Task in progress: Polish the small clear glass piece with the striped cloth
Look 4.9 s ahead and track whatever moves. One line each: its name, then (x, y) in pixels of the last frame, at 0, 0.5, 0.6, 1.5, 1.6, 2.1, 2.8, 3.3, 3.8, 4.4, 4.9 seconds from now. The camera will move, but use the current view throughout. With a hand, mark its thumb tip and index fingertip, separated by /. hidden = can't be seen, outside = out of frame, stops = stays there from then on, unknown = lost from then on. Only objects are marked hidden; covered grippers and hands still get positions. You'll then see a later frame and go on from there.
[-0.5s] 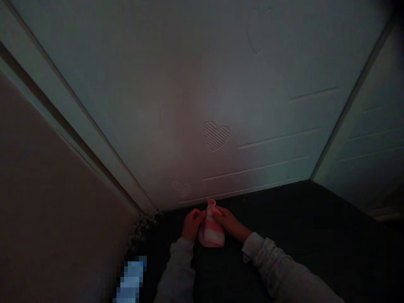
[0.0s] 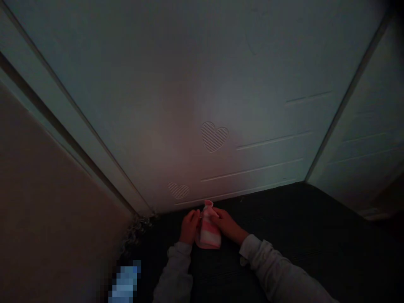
pink and white striped cloth: (209, 228) (210, 228) (210, 227) (209, 226) (209, 226) (211, 224) (212, 218) stops
left hand: (201, 211)/(201, 209) (202, 210)/(202, 209) (202, 210)/(202, 209) (204, 212)/(204, 212) (204, 213)/(205, 213) (206, 214)/(206, 216) (210, 218)/(211, 209) (209, 218)/(210, 208) (213, 220)/(212, 212) (214, 219)/(213, 215) (208, 214)/(207, 214)
right hand: (205, 215)/(205, 216) (206, 216)/(207, 218) (207, 217)/(208, 219) (209, 218)/(205, 214) (210, 218)/(206, 214) (209, 213)/(206, 213) (210, 212)/(206, 209) (212, 206)/(209, 205) (212, 202)/(210, 208) (214, 201)/(214, 206) (220, 199)/(220, 198)

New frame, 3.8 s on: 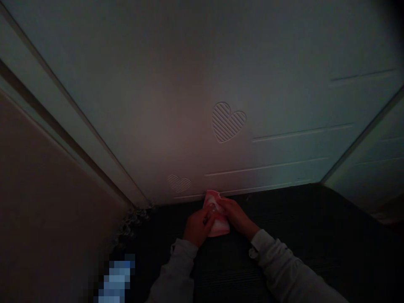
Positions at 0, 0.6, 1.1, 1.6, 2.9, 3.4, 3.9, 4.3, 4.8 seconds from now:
pink and white striped cloth: (217, 215) (217, 214) (217, 214) (214, 219) (214, 219) (215, 218) (215, 215) (278, 180) (248, 219)
small clear stemmed glass: (213, 208) (213, 209) (212, 206) (208, 203) (207, 211) (208, 212) (206, 204) (164, 191) hidden
left hand: (215, 216)/(214, 208) (217, 216)/(215, 212) (209, 210)/(209, 210) (205, 205)/(204, 202) (209, 210)/(207, 206) (210, 211)/(208, 205) (206, 206)/(204, 203) (167, 194)/(167, 191) unknown
right hand: (215, 198)/(212, 203) (217, 197)/(217, 202) (224, 195)/(224, 193) (216, 203)/(216, 195) (214, 205)/(214, 201) (213, 205)/(215, 202) (215, 193)/(220, 192) (302, 154)/(278, 161) (253, 178)/(248, 179)

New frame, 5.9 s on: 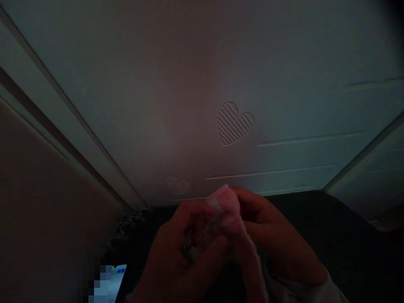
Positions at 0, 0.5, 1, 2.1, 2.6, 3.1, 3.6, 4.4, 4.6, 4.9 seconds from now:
pink and white striped cloth: (234, 231) (225, 250) (222, 247) (227, 220) (233, 229) (233, 234) (234, 237) (234, 223) (233, 228) (234, 229)
small clear stemmed glass: (203, 234) (214, 229) (213, 226) (207, 203) (214, 203) (216, 202) stops
left hand: (217, 235)/(217, 225) (199, 208)/(210, 224) (200, 208)/(210, 222) (189, 200)/(199, 195) (198, 206)/(202, 189) (201, 205)/(203, 189) (205, 205)/(203, 189) (197, 199)/(204, 193) stops
right hand: (218, 231)/(215, 209) (209, 229)/(198, 232) (208, 227)/(200, 233) (219, 219)/(211, 200) (219, 213)/(219, 202) (219, 212)/(224, 204) (218, 211)/(227, 204) (223, 206)/(246, 191) (226, 207)/(244, 204) (224, 207)/(236, 211)

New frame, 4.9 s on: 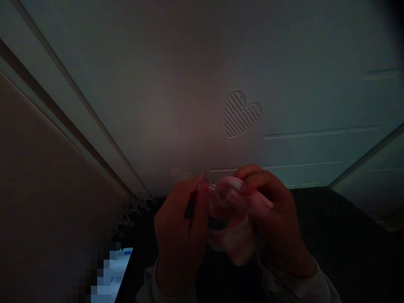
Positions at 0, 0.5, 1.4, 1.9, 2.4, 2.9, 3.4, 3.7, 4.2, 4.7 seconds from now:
pink and white striped cloth: (236, 215) (234, 209) (233, 217) (228, 218) (229, 216) (230, 216) (237, 228) (239, 223) (238, 212) (236, 217)
small clear stemmed glass: (221, 192) (222, 190) (222, 192) (211, 204) (213, 205) (218, 202) (225, 207) (229, 201) (224, 197) (222, 204)
left hand: (202, 188)/(207, 182) (201, 190)/(205, 180) (202, 188)/(207, 179) (190, 178)/(199, 204) (199, 182)/(209, 205) (203, 193)/(209, 176) (212, 209)/(221, 185) (213, 200)/(213, 183) (207, 192)/(208, 187) (207, 188)/(204, 210)
right hand: (227, 195)/(239, 198) (224, 195)/(236, 191) (224, 197)/(234, 195) (218, 205)/(223, 205) (222, 209)/(223, 211) (224, 203)/(228, 206) (226, 207)/(222, 204) (231, 201)/(229, 199) (228, 206)/(223, 197) (226, 213)/(216, 206)

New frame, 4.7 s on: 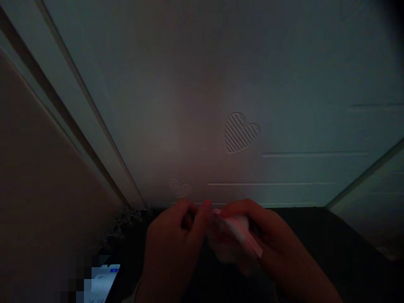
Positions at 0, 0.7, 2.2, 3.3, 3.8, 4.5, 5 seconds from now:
pink and white striped cloth: (234, 237) (235, 241) (235, 246) (237, 252) (234, 240) (239, 239) (241, 247)
small clear stemmed glass: (220, 221) (221, 223) (223, 220) (230, 228) (219, 218) (225, 220) (229, 228)
left hand: (206, 203)/(202, 226) (206, 214)/(209, 208) (206, 212)/(213, 200) (209, 232)/(221, 226) (195, 198)/(199, 199) (207, 211)/(206, 190) (214, 230)/(218, 204)
right hand: (225, 231)/(215, 223) (227, 234)/(219, 224) (225, 224)/(219, 216) (229, 230)/(226, 219) (226, 227)/(219, 215) (230, 225)/(223, 213) (231, 233)/(225, 218)

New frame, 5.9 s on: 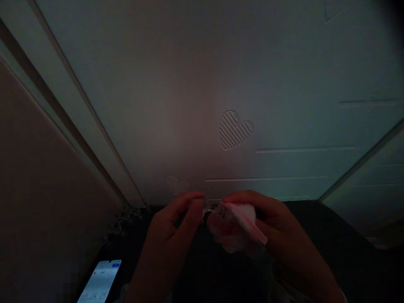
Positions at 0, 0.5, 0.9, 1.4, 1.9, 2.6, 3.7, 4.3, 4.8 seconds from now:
pink and white striped cloth: (238, 227) (238, 227) (235, 236) (234, 237) (241, 243) (241, 241) hidden (233, 227) (229, 232)
left hand: (200, 197)/(205, 198) (205, 211)/(209, 198) (203, 217)/(214, 197) (201, 220)/(218, 197) (202, 217)/(218, 197) (206, 217)/(215, 198) (205, 216)/(210, 192) (215, 214)/(210, 201) (206, 207)/(205, 215)
right hand: (234, 217)/(222, 206) (231, 217)/(223, 209) (231, 217)/(223, 206) (229, 221)/(223, 205) (226, 219)/(223, 217) (225, 218)/(226, 214) unknown

